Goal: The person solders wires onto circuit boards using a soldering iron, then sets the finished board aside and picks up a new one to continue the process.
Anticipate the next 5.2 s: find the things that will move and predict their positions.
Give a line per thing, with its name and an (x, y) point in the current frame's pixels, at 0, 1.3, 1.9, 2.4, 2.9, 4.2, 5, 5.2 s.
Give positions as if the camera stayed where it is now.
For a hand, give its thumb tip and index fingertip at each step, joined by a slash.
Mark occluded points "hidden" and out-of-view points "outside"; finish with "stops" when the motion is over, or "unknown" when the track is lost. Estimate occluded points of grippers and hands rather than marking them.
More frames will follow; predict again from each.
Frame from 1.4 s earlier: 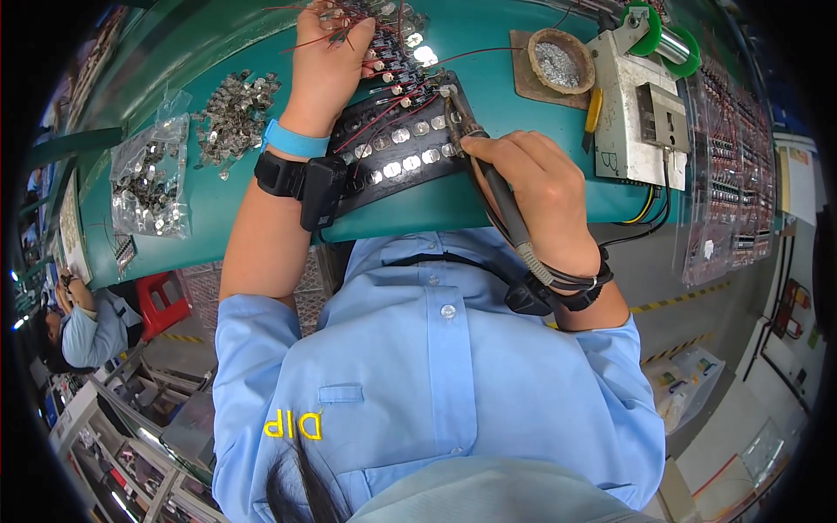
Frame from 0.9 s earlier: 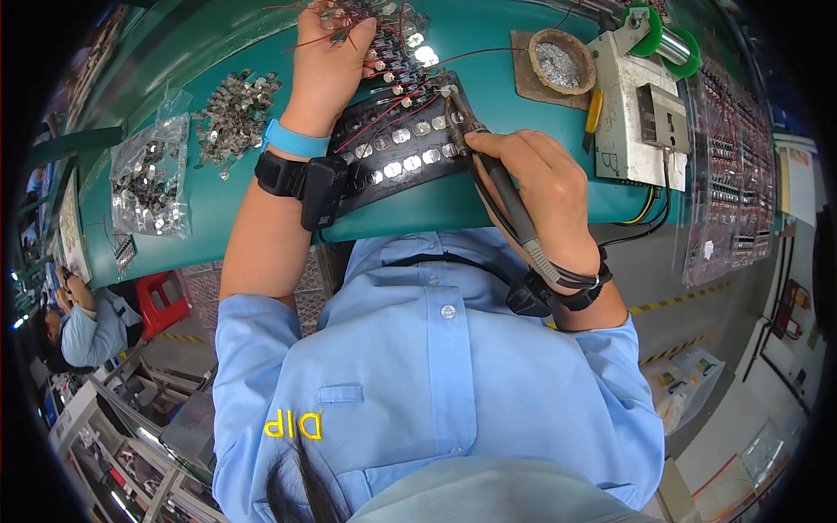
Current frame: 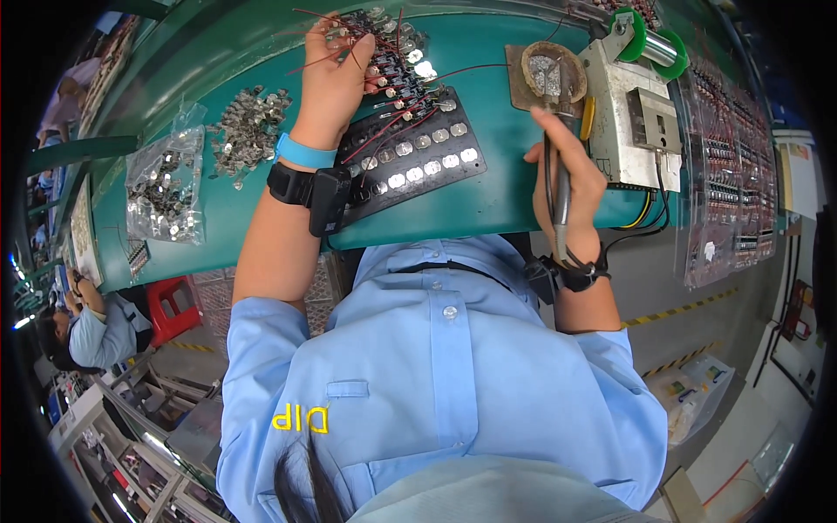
soldering iron: (561, 163) (567, 140) (573, 133) (561, 168) (550, 173) (739, 169) hidden (713, 28)
circuit board strip with red wires: (388, 68) (282, 295) (335, 334) (313, 358) hidden hidden hidden hidden
circuit board strip with red wires: hidden hidden hidden hidden hidden hidden (727, 99) (546, 41)
left hand: (372, 38)/(341, 12) (268, 309)/(259, 311) (318, 348)/(305, 351) (265, 347)/(229, 345) (344, 233)/(301, 174) (323, 220)/(275, 172) (327, 200)/(310, 142) (410, 152)/(408, 90)
right hand: (545, 144)/(535, 109) (547, 110)/(536, 91) (552, 111)/(540, 95) (537, 137)/(526, 121) (523, 149)/(517, 136) (741, 154)/(748, 145) unknown

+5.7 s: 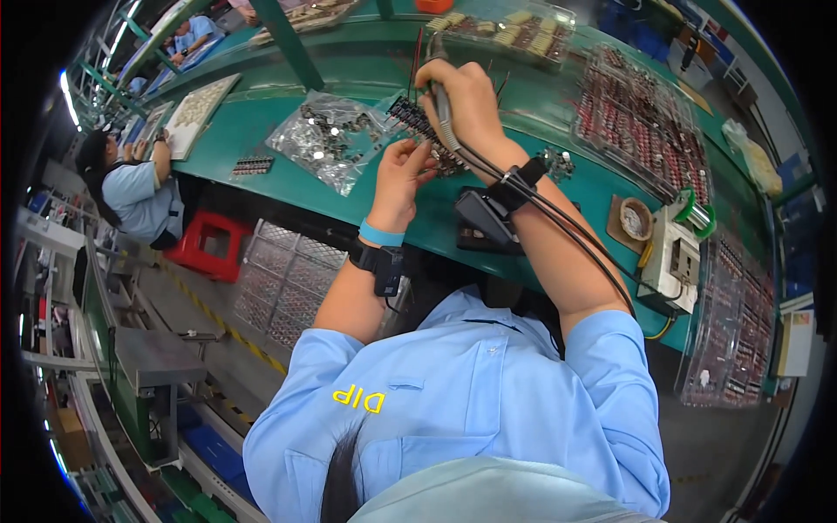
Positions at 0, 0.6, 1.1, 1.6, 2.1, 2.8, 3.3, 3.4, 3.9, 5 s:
soldering iron: (442, 107) (448, 122) (573, 236) (613, 253) (578, 250) (564, 246) (594, 242) (589, 241) (592, 249) (578, 255)
circuit board strip with red wires: (425, 135) (377, 155) (430, 161) (543, 225) (521, 183) (531, 258) (532, 250) (535, 256) (533, 267) (523, 256)
left hand: (425, 143)/(423, 142) (367, 147)/(371, 149) (409, 154)/(414, 138) (526, 218)/(525, 203) (509, 192)/(506, 182) (544, 239)/(545, 212) (512, 239)/(516, 216) (515, 248)/(521, 224) (528, 260)/(534, 245) (518, 246)/(521, 235)
right hand: (425, 96)/(421, 82) (417, 123)/(421, 107) (533, 231)/(548, 214) (582, 224)/(599, 223) (539, 254)/(562, 240) (535, 239)/(552, 222) (565, 220)/(579, 214) (558, 222)/(572, 216) (558, 229)/(569, 223) (550, 237)/(560, 233)

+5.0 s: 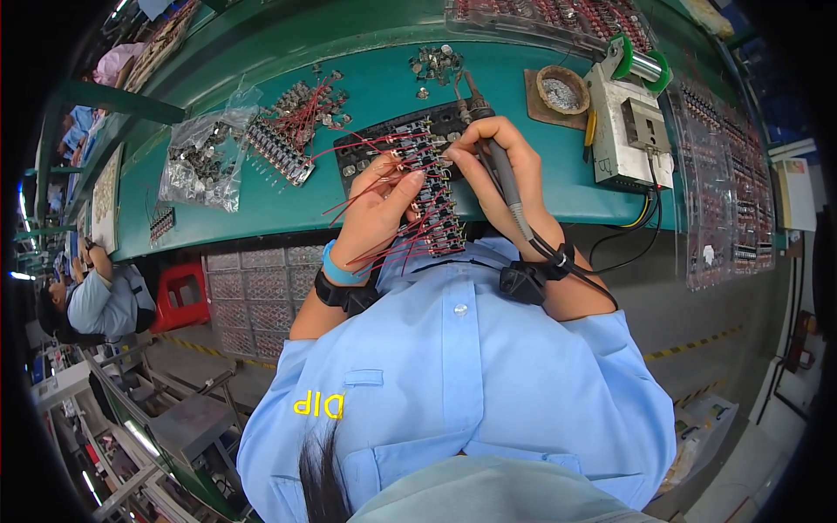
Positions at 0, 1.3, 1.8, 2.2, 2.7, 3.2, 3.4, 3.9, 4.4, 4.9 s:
soldering iron: (496, 160) (476, 172) (483, 174) (476, 175) (471, 174) (472, 174) (472, 175) (491, 173) (477, 177) (471, 177)
circuit board strip with red wires: (429, 187) (425, 190) (417, 181) (416, 183) (417, 185) (415, 183) (415, 184) (401, 178) stops
left hand: (419, 177)/(420, 162) (413, 176)/(411, 162) (403, 169)/(400, 152) (403, 167)/(403, 154) (407, 173)/(405, 158) (408, 176)/(404, 161) (405, 176)/(401, 160) (386, 160)/(384, 150) (393, 164)/(390, 150) (384, 158)/(382, 144)
right hand: (452, 152)/(461, 142) (445, 173)/(446, 164) (452, 168)/(454, 159) (444, 177)/(448, 168) (440, 184)/(446, 169) (442, 179)/(447, 169) (444, 181)/(446, 169) (452, 171)/(459, 162) (444, 189)/(449, 173) (437, 191)/(445, 174)

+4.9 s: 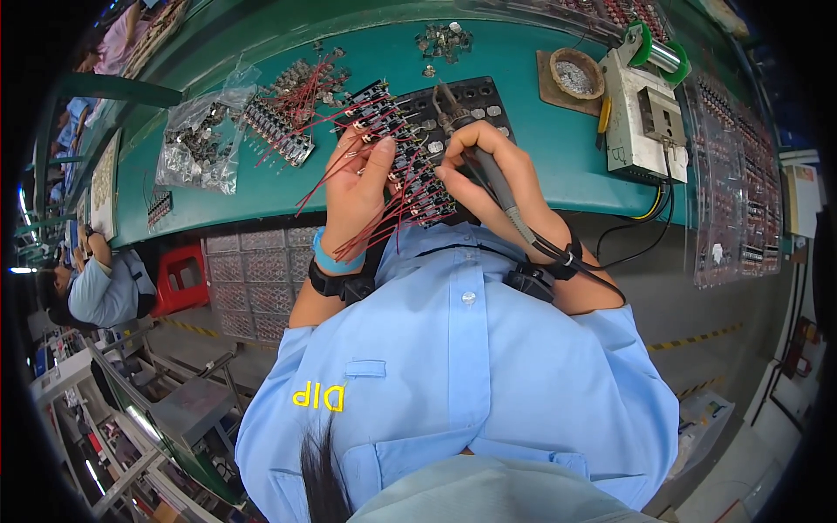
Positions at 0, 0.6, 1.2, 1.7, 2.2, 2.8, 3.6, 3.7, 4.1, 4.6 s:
soldering iron: (480, 160) (489, 157) (474, 171) (485, 163) (497, 149) (494, 151) (505, 151) (500, 152) (509, 144) (510, 131)
circuit board strip with red wires: (404, 154) (387, 148) (377, 146) (365, 144) (371, 145) (418, 163) (420, 166) (426, 169) (427, 176) (436, 183)
left hand: (387, 137)/(385, 123) (364, 129)/(368, 118) (351, 127)/(353, 118) (334, 125)/(338, 115) (346, 125)/(352, 115) (407, 148)/(406, 130) (411, 149)/(409, 136) (415, 152)/(415, 139) (420, 162)/(417, 145) (431, 170)/(429, 153)
right hand: (444, 173)/(452, 155) (448, 166)/(457, 150) (443, 181)/(448, 165) (450, 176)/(458, 159) (455, 163)/(465, 155) (451, 157)/(461, 144) (462, 151)/(474, 138) (457, 155)/(469, 139) (466, 146)/(472, 136) (469, 120)/(474, 110)

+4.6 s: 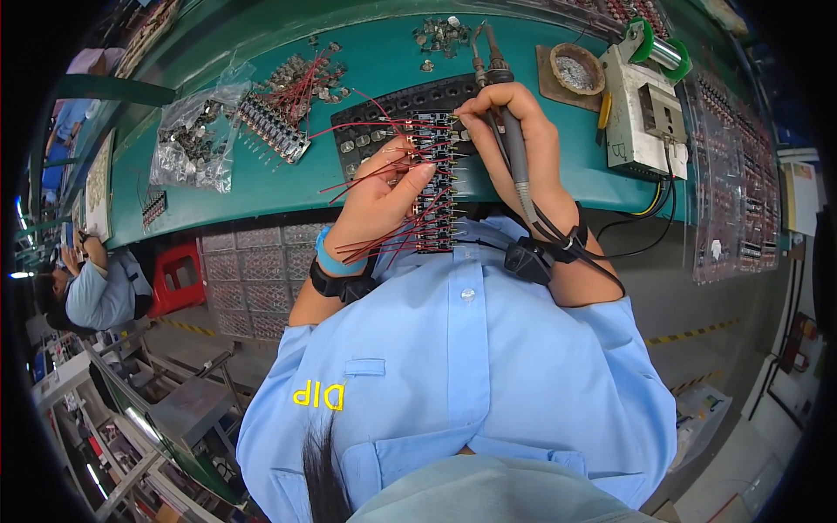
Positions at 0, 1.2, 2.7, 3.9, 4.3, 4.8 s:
soldering iron: (510, 128) (451, 174) (416, 184) (407, 187) (417, 180) (413, 187)
circuit board strip with red wires: (434, 180) (338, 205) stops
left hand: (430, 167)/(427, 150) (328, 179)/(325, 155) (335, 177)/(335, 160) stops
right hand: (468, 117)/(474, 106) (420, 176)/(419, 146) (395, 180)/(382, 168) (389, 182)/(378, 173) (400, 175)/(384, 163) (391, 178)/(381, 171)

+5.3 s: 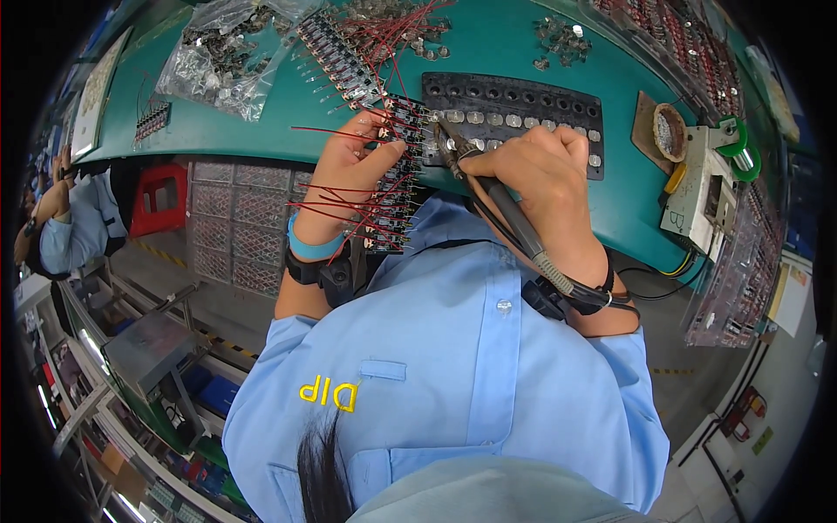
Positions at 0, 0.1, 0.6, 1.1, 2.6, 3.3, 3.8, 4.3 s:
soldering iron: (498, 201) (499, 194) (529, 180) (513, 190) (541, 180) (544, 196) (531, 199) (528, 197)
circuit board strip with red wires: (395, 173) (394, 172) (394, 172) (393, 173) (394, 173) (417, 157) stops
left hand: (402, 142)/(404, 120) (401, 143)/(404, 120) (402, 141)/(402, 119) (402, 141)/(401, 122) (400, 143)/(405, 121) (421, 125)/(421, 106) stops
right hand: (480, 176)/(472, 166) (484, 175)/(475, 161) (507, 170)/(503, 150) (490, 176)/(483, 157) (517, 170)/(520, 146) (524, 182)/(528, 169) (509, 184)/(510, 168) (502, 185)/(503, 168)

